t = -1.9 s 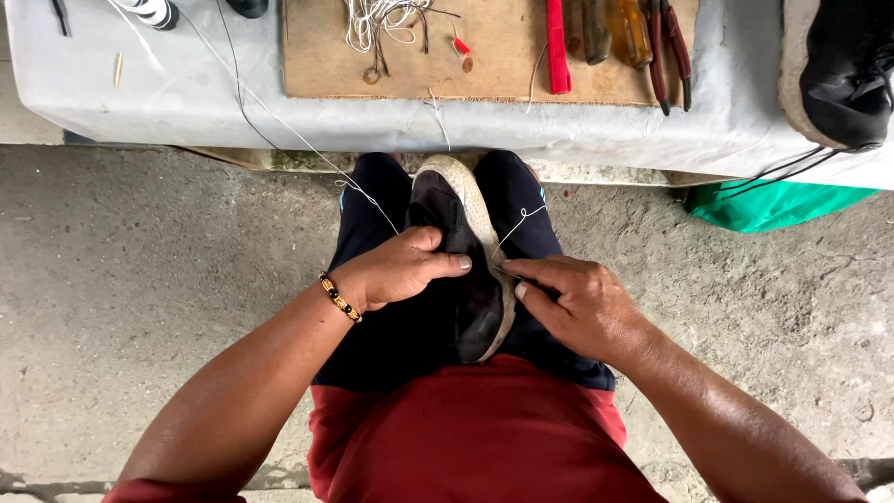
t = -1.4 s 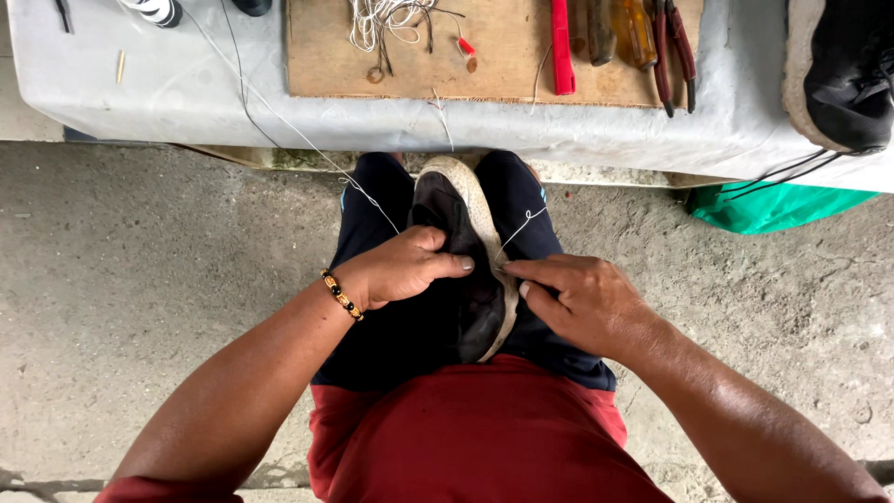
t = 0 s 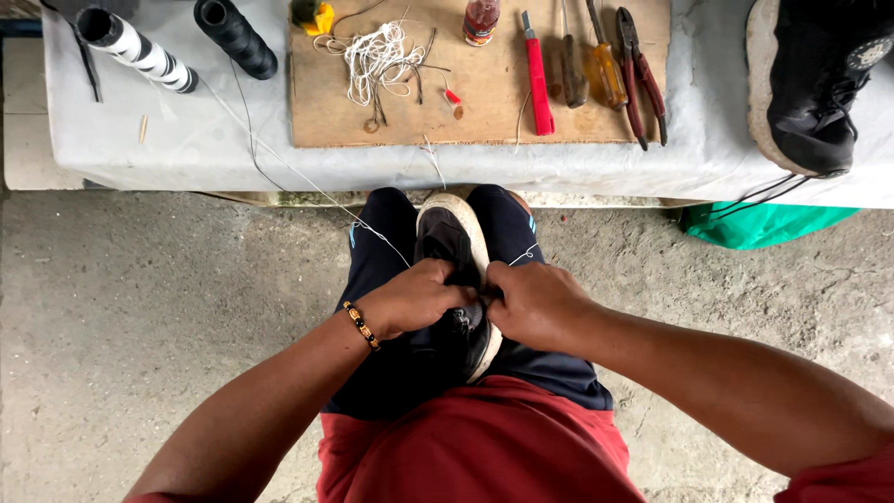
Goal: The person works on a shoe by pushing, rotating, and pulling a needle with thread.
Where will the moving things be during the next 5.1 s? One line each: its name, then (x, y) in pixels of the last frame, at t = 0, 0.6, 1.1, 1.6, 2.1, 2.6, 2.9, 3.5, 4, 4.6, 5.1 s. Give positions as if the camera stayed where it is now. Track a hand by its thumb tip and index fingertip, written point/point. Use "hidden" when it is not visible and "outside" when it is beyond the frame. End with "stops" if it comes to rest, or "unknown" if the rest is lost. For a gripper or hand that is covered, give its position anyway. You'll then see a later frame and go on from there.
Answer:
black sneaker with white sole: (461, 286) (479, 302) (475, 306) (481, 305) (478, 307) (477, 309) (479, 310) (482, 306) (483, 305) (475, 307) (476, 304)
stitching awl with dark handle: (489, 293) (506, 288) (526, 289) (518, 291) (512, 300) (503, 303) (515, 303) (547, 280) (559, 290) (532, 300) (537, 286)
white stitching thread: (525, 254) (525, 254) (399, 265) (334, 222) (352, 245) (350, 245) (354, 248) (525, 272) (532, 274) (400, 252) (518, 286)
left hand: (483, 292)/(475, 292) (482, 278)/(480, 277) (381, 266)/(380, 260) (438, 265)/(444, 261) (437, 293)/(464, 290) (442, 295)/(466, 297) (439, 298)/(459, 300) (455, 286)/(457, 273) (457, 289)/(456, 297) (337, 230)/(337, 233) (403, 242)/(404, 211)
right hand: (498, 298)/(493, 285) (509, 293)/(507, 287) (517, 299)/(512, 286) (517, 294)/(521, 288) (511, 301)/(517, 295) (508, 301)/(497, 284) (513, 302)/(520, 298) (511, 308)/(550, 278) (525, 304)/(537, 285) (499, 312)/(518, 293) (533, 285)/(525, 272)

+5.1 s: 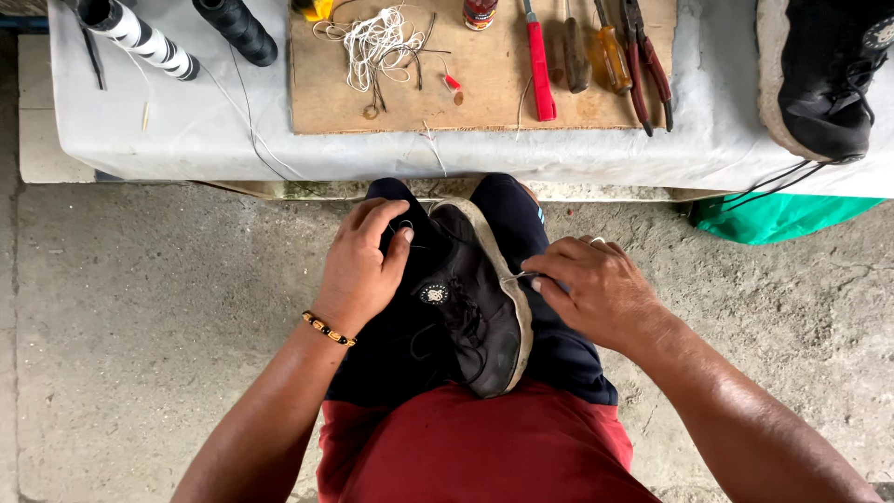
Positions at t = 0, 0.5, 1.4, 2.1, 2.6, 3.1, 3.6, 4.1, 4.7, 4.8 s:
black sneaker with white sole: (478, 296) (478, 296) (500, 342) (479, 298) stops
stitching awl with dark handle: (539, 278) (549, 285) (617, 340) (541, 306) (569, 311) (533, 295) (532, 295) (537, 289) (540, 316) (538, 312)
white stitching thread: (520, 277) (519, 281) (543, 278) (527, 243) (525, 279) (516, 283) (514, 286) (514, 280) (522, 263) (520, 259)
left hand: (405, 233)/(405, 202) (409, 234)/(410, 213) (520, 260)/(518, 268) (418, 213)/(435, 185) (394, 249)/(385, 250) (423, 263)/(437, 260) (422, 261)/(393, 279) (407, 263)/(384, 276) (462, 265)/(410, 294) (456, 278)/(416, 286)
right hand: (535, 277)/(527, 264) (539, 287)/(531, 272) (604, 370)/(574, 325) (516, 310)/(506, 286) (548, 277)/(522, 276) (491, 302)/(532, 293) (495, 302)/(533, 296) (498, 304)/(525, 285) (510, 331)/(521, 290) (510, 324)/(513, 288)

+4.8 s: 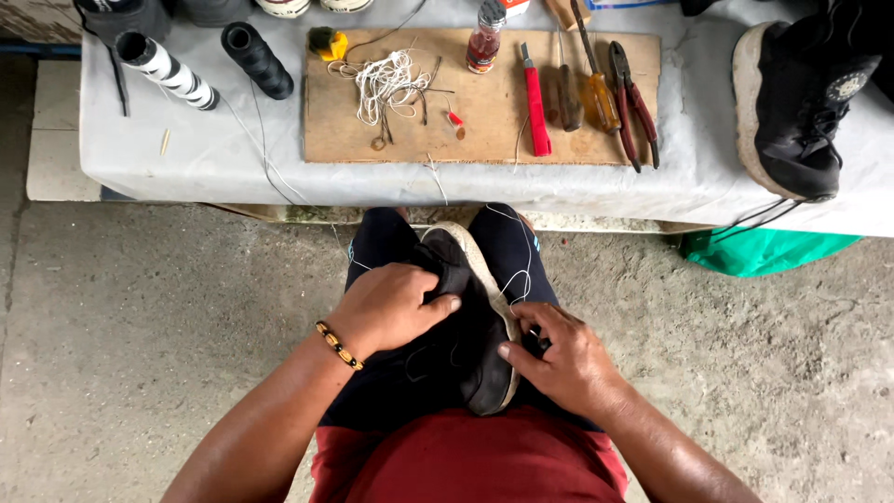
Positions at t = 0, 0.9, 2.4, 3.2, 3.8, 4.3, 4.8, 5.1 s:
stitching awl with dark handle: (535, 337) (544, 325) (507, 312) (499, 314) (509, 312) (525, 311) (518, 314) (522, 317)
white stitching thread: (518, 285) (515, 289) (515, 289) (515, 289) (515, 289) (416, 285) (352, 245) (365, 261)
left hand: (456, 302)/(417, 309) (473, 316)/(460, 331) (476, 299)/(484, 314) (485, 306)/(482, 318) (478, 290)/(470, 313) (400, 282)/(401, 278) (441, 287)/(443, 279) (453, 304)/(459, 310)
right hand: (507, 349)/(511, 313) (535, 331)/(525, 325) (518, 325)/(510, 318) (495, 330)/(509, 326) (514, 317)/(515, 307) (529, 316)/(524, 304) (517, 314)/(520, 309) (515, 319)/(524, 315)

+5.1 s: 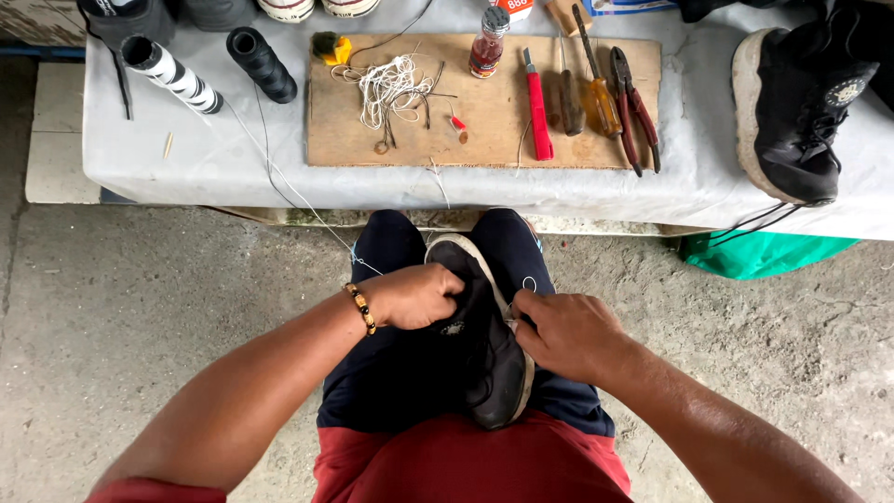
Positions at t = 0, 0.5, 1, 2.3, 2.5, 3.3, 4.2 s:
stitching awl with dark handle: (520, 319) (518, 322) (524, 316) (526, 319) (522, 321) (529, 318) (500, 321)
left hand: (451, 305)/(457, 312) (453, 311)/(459, 316) (446, 299)/(448, 303) (449, 308)/(466, 318) (453, 306)/(466, 315) (502, 320)/(461, 313) (485, 331)/(474, 322)

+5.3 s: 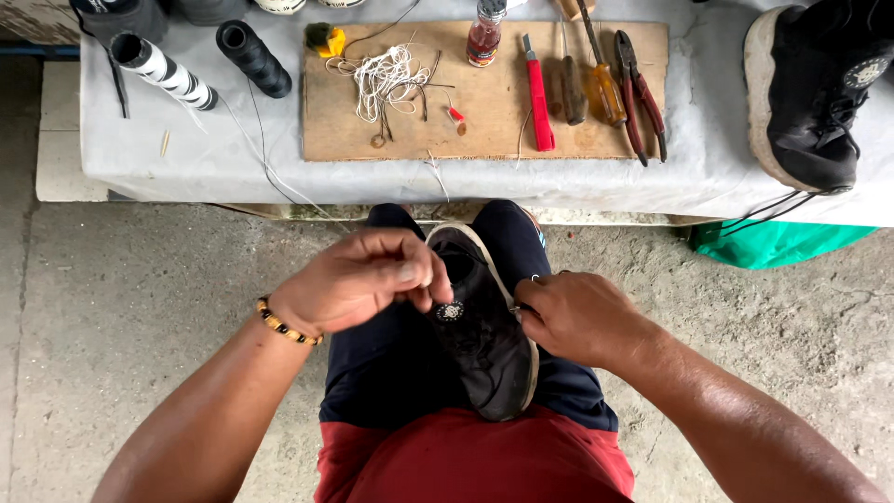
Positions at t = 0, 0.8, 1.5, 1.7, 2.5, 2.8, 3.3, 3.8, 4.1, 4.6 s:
stitching awl with dark handle: (520, 309) (521, 311) (518, 310) (518, 316) (531, 317) (541, 315) (535, 310) (540, 327) (531, 323) (548, 326)
white stitching thread: (419, 251) (419, 283) (359, 249) (364, 252) (367, 257) (524, 300) (521, 295) (526, 299) (520, 306) (534, 299)
left hand: (421, 272)/(427, 280) (399, 280)/(396, 283) (439, 288)/(442, 297) (444, 299)/(444, 305) (443, 304)/(444, 313) (443, 303)/(455, 311) (457, 304)/(460, 306) (453, 298)/(453, 295) (441, 301)/(454, 302) (438, 299)/(452, 298)
right hand: (518, 311)/(518, 299) (512, 310)/(522, 307) (512, 317)/(521, 306) (516, 312)/(514, 304) (515, 324)/(536, 308) (514, 314)/(552, 310) (535, 310)/(525, 323) (509, 344)/(519, 325) (503, 347)/(511, 325) (507, 345)/(527, 325)

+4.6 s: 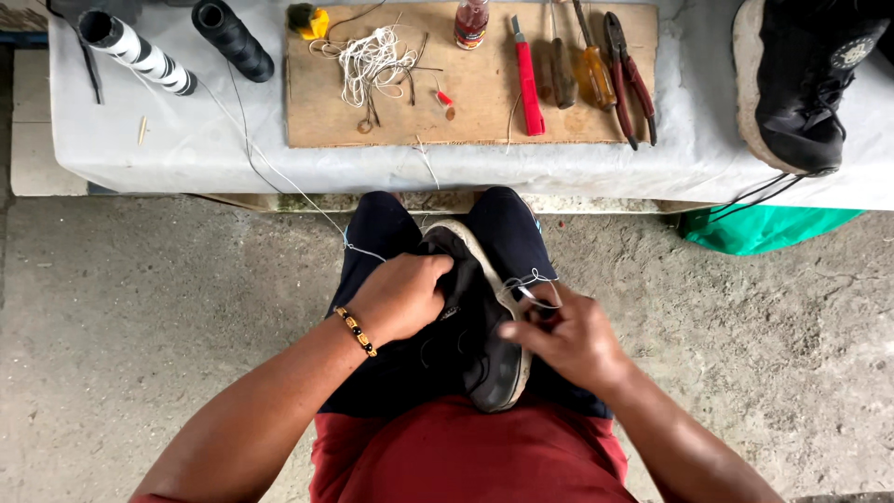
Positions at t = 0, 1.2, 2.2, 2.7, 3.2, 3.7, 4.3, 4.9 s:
black sneaker with white sole: (481, 316) (473, 313) (493, 337) (490, 336) (472, 312) stops
stitching awl with dark handle: (542, 312) (532, 291) (601, 332) (691, 359) (545, 299) (564, 332) (531, 302) (535, 302)
white stitching thread: (528, 285) (513, 291) (546, 292) (587, 257) (532, 265) (532, 292) (545, 289) (538, 287)
left hand: (431, 287)/(445, 285) (392, 254)/(393, 229) (511, 284)/(501, 287) (493, 293)/(489, 301) (394, 259)/(394, 250) (414, 275)/(413, 273) (422, 286)/(403, 278) (389, 261)/(358, 282)
right hand: (501, 332)/(522, 312) (528, 297)/(524, 285) (602, 354)/(578, 318) (676, 385)/(677, 351) (524, 299)/(513, 279) (549, 289)/(551, 320) (497, 311)/(531, 303) (499, 314)/(527, 305)

